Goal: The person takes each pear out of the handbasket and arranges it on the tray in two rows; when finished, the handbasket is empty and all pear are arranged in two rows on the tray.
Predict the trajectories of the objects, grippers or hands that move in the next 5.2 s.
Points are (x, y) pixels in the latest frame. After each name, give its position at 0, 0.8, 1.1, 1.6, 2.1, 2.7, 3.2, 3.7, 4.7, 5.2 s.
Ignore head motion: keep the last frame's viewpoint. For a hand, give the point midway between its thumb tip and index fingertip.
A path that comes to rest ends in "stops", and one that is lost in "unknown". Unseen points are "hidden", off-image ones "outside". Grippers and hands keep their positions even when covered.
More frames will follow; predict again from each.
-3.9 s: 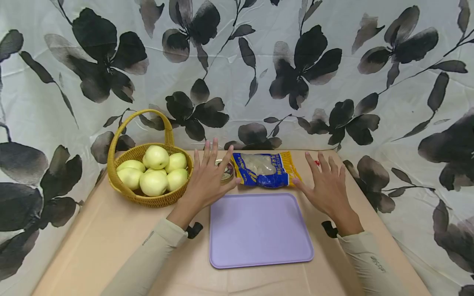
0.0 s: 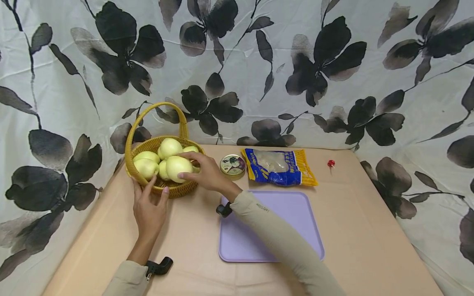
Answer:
pale yellow-green pear: (179, 169) (224, 183) (233, 192) (234, 197) stops
right hand: (176, 166) (223, 181) (232, 190) (234, 195) (238, 195) (222, 179) (194, 164) (177, 150) (163, 146) (172, 147)

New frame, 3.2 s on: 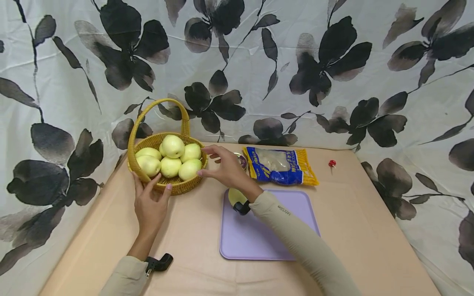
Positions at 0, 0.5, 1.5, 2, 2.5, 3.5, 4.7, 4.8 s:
pale yellow-green pear: (173, 146) (173, 146) (172, 146) (182, 145) (202, 153) (256, 180) (262, 195) (262, 195)
right hand: (197, 161) (179, 147) (165, 142) (174, 144) (196, 152) (253, 178) (259, 182) (256, 177)

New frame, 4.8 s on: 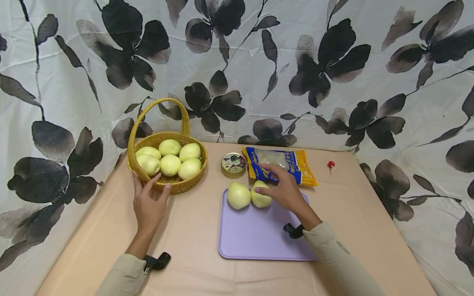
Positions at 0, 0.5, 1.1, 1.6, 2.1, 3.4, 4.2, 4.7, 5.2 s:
pale yellow-green pear: (190, 169) (190, 169) (190, 169) (187, 169) (187, 169) (223, 165) (266, 176) (285, 186) (285, 194)
right hand: (255, 177) (218, 164) (181, 161) (180, 168) (179, 169) (215, 163) (261, 173) (282, 182) (282, 191)

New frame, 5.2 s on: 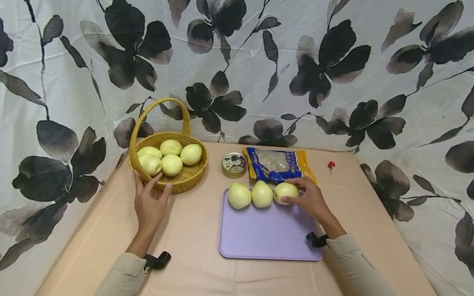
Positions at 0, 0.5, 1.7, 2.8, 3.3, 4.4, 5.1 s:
pale yellow-green pear: (286, 193) (283, 194) (283, 210) stops
right hand: (282, 191) (280, 192) (277, 183) (209, 168) (185, 159) stops

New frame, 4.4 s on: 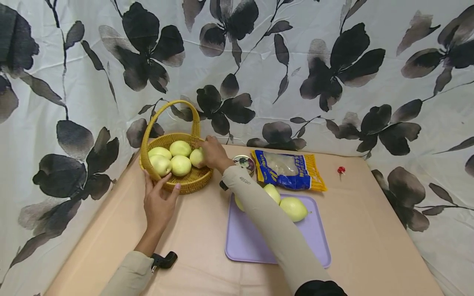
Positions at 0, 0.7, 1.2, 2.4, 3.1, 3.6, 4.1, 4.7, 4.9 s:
pale yellow-green pear: (199, 158) (200, 156) (201, 153) (250, 172) (285, 203) (303, 219) (314, 216) (313, 207) (313, 205)
right hand: (194, 157) (196, 157) (198, 153) (249, 170) (286, 203) (304, 219) (313, 217) (314, 206) (314, 204)

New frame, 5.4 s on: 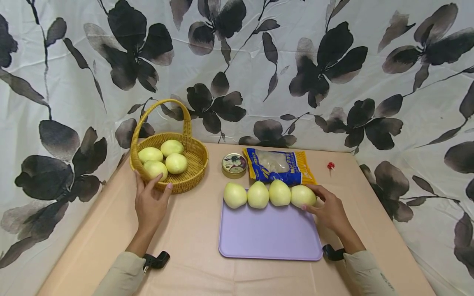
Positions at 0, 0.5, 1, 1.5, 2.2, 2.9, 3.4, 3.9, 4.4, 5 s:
right hand: (304, 197) (306, 190) (279, 175) (240, 170) (196, 166) (171, 160) (168, 156) (168, 160) stops

